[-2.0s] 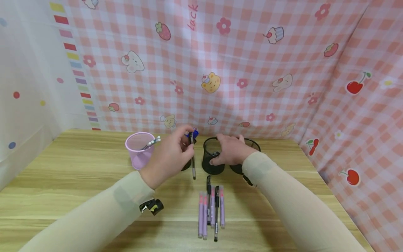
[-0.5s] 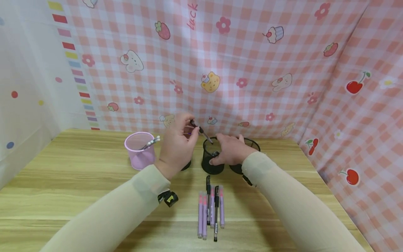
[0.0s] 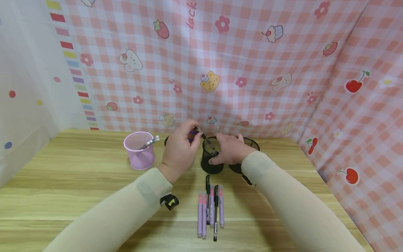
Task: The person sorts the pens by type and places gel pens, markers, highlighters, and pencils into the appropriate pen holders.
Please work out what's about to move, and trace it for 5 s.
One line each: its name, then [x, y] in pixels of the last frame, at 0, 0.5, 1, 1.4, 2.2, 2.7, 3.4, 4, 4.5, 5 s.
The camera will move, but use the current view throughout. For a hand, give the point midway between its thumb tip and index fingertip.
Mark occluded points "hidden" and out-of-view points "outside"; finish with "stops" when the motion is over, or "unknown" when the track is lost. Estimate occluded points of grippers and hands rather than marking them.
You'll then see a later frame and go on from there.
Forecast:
black gel pen: [206, 139] [208, 145] [210, 147] [211, 150] stops
left hand: [200, 130] [202, 133] [204, 137] [206, 140] [207, 146] [207, 159] [208, 176] stops

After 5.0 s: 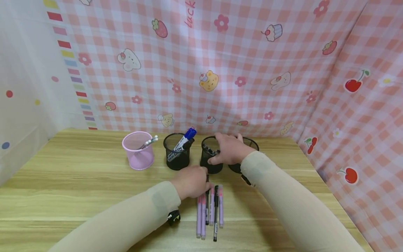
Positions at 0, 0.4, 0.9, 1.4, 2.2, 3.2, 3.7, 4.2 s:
black gel pen: [207, 200] [207, 200] [206, 199] [199, 199] [199, 193] [195, 165] [194, 150] [195, 139]
purple highlighter with pink cap: [199, 214] [199, 214] [199, 214] [185, 215] [177, 216] stops
purple highlighter with pink cap: [203, 216] [203, 216] [203, 216] [190, 215] [182, 216] stops
left hand: [208, 179] [207, 180] [206, 181] [204, 181] [204, 169] [197, 145] [190, 134] [187, 128]

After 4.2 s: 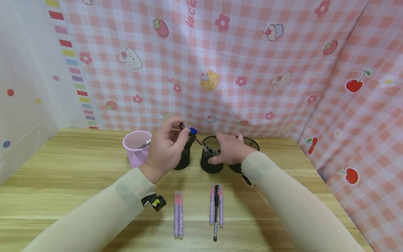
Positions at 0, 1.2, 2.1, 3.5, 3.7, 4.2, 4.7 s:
black gel pen: [195, 138] [205, 145] [208, 148] stops
left hand: [188, 127] [198, 135] [201, 140] [206, 144] [207, 145] [207, 146] [206, 156]

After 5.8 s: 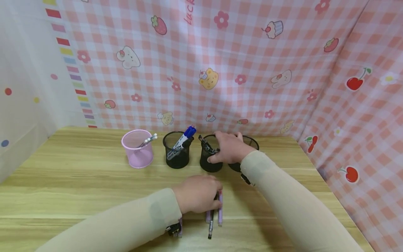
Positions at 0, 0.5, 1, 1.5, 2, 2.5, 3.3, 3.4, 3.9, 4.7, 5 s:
black gel pen: [213, 211] [214, 212] [213, 211] [213, 211] [214, 211] [213, 210] [211, 205] [212, 204] [209, 202] stops
purple highlighter with pink cap: [208, 215] [204, 208] stops
left hand: [217, 199] [217, 197] [213, 190] [211, 191] [212, 190] [211, 191] [216, 179] [216, 178] [215, 175] stops

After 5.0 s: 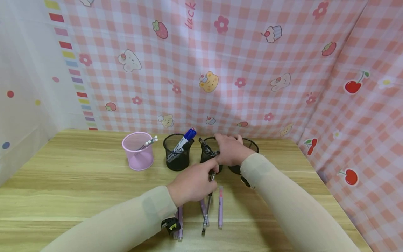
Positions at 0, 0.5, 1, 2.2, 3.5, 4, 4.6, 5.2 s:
black gel pen: [209, 202] [209, 201] [210, 193] [201, 142] [202, 139] [203, 140] [205, 143] [207, 146]
left hand: [215, 174] [215, 172] [215, 166] [196, 124] [195, 126] [196, 128] [198, 131] [199, 135]

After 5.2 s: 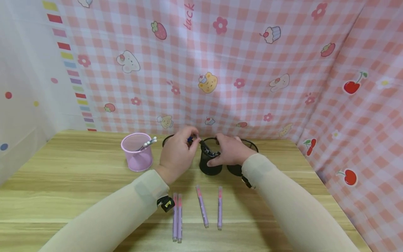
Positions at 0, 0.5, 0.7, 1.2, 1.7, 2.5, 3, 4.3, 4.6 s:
left hand: [199, 135] [200, 140] [200, 140] [198, 143] [190, 165] [178, 186] [177, 193] [176, 197] [176, 197]
right hand: [210, 151] [210, 149] [211, 149] [211, 149] [211, 148] [236, 147] [239, 150] stops

